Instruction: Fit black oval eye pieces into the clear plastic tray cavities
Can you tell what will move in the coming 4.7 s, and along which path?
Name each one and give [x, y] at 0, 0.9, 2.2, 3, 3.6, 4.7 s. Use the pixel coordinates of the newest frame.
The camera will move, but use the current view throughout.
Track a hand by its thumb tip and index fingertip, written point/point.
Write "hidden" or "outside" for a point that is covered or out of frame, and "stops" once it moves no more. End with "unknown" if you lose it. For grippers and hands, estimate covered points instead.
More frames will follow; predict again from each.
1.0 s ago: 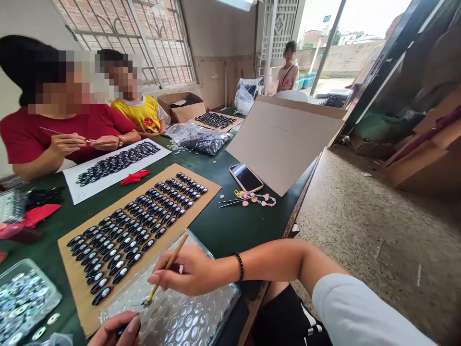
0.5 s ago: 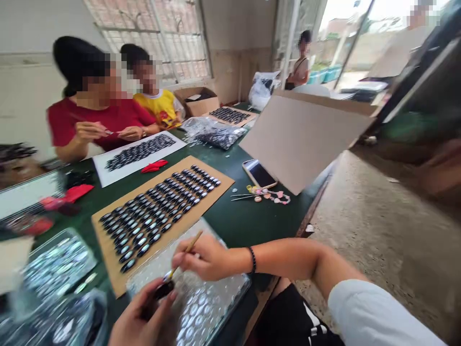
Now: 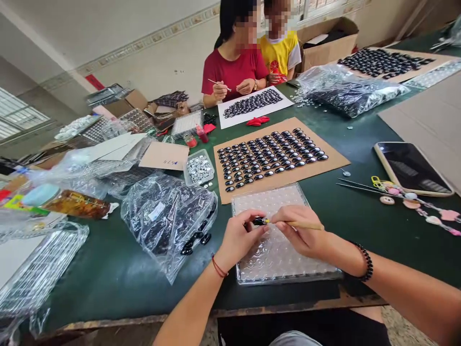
thin wooden stick tool: [297, 224] [293, 229] [273, 201] [277, 199] [278, 199] [306, 109]
black oval eye piece: [259, 221] [258, 222] [260, 219] [262, 215] [263, 212] [296, 120]
left hand: [268, 227]/[266, 217] [269, 226]/[267, 219] [269, 225]/[266, 215] [260, 224]/[261, 222] [253, 219]/[253, 219] [251, 208]/[249, 213]
right hand: [279, 224]/[273, 229] [276, 228]/[272, 232] [264, 220]/[260, 215] [265, 217]/[261, 213] [267, 213]/[263, 209] [300, 121]/[298, 120]

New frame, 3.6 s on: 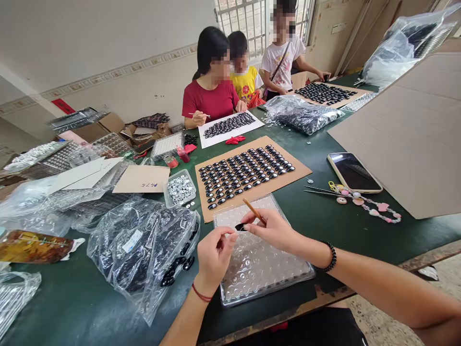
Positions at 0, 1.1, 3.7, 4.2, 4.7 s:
thin wooden stick tool: [255, 212] [273, 131] [261, 145] [264, 147] [268, 137]
black oval eye piece: [241, 227] [266, 140] [257, 148] [262, 143] [262, 143]
left hand: [233, 234]/[233, 235] [231, 224]/[231, 230] unknown
right hand: [245, 227]/[243, 224] [270, 141]/[269, 140] [261, 149]/[261, 149] [265, 149]/[264, 150] [266, 143]/[268, 146]

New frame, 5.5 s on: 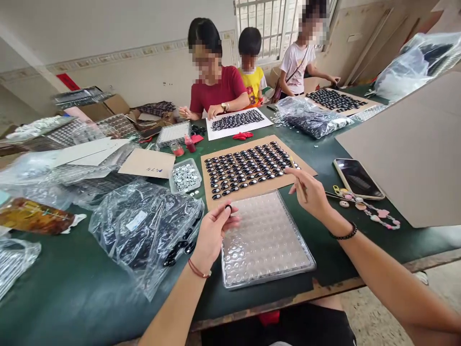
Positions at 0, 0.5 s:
thin wooden stick tool: [297, 176] [292, 189]
right hand: [296, 182]/[284, 173] [285, 187]/[279, 186]

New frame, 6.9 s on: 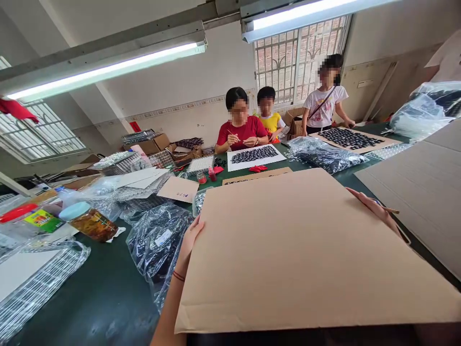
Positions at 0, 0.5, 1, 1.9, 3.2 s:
thin wooden stick tool: [385, 208] [359, 207] [363, 201] [336, 192] [327, 194]
blank brown cardboard sheet: [288, 245] [241, 217] [253, 194] [268, 187] [263, 193]
right hand: [355, 192]/[341, 193] [337, 204]/[332, 200] [345, 195]/[339, 191] [322, 193]/[325, 192] [315, 200]/[315, 197]

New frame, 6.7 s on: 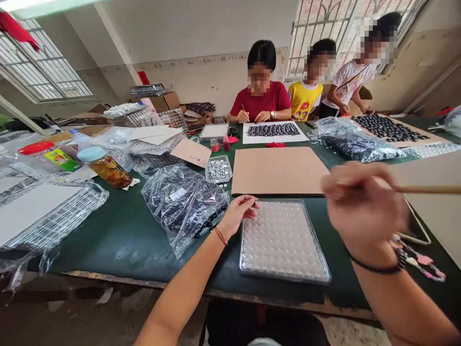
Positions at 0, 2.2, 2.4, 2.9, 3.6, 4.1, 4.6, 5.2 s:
thin wooden stick tool: [411, 189] hidden hidden [328, 195] [305, 201] [309, 202] [308, 199] [307, 198]
empty clear plastic tray: [281, 236] [312, 168] [307, 168] [292, 167] [266, 180] [254, 195] [253, 195] [256, 198]
gray card liner sheet: [281, 237] [281, 237] [283, 241] [238, 191] [250, 204] [255, 198] [258, 190] [259, 193]
left hand: [256, 200]/[256, 202] [254, 200]/[252, 197] [257, 202]/[250, 191] [215, 181]/[215, 183] [219, 183]/[215, 181] [223, 182]/[215, 178] [234, 187]/[233, 184] [237, 187]/[236, 185]
right hand: [363, 185]/[337, 193] [315, 185]/[313, 192] [314, 185]/[314, 192] [319, 184]/[319, 190] [293, 194]/[285, 190] [292, 196]/[286, 196] [294, 194]/[287, 190] [294, 193]/[288, 195]

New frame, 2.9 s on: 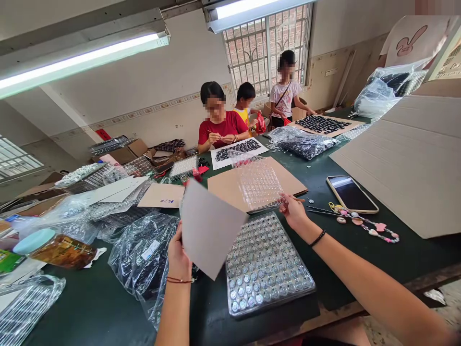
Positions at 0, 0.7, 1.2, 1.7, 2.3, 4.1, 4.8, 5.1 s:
thin wooden stick tool: [292, 200] [271, 215] [274, 215] [273, 211] [274, 210] outside outside outside
empty clear plastic tray: [258, 183] [236, 204] [230, 222] [230, 223] [233, 224] [413, 159] [429, 192] [415, 199]
gray card liner sheet: [209, 227] [225, 236] [226, 228] [227, 219] [230, 221] [412, 159] [428, 191] [415, 197]
left hand: [186, 224]/[187, 226] [190, 224]/[188, 223] [195, 222]/[188, 220] [207, 223]/[206, 220] [209, 222]/[209, 220] [225, 231]/[223, 219] [230, 230]/[228, 223] [228, 231]/[228, 222]
right hand: [281, 193]/[284, 198] [258, 212]/[253, 210] [257, 214]/[255, 215] [259, 211]/[255, 208] [261, 210]/[259, 212] outside/[454, 181] [457, 215]/outside outside

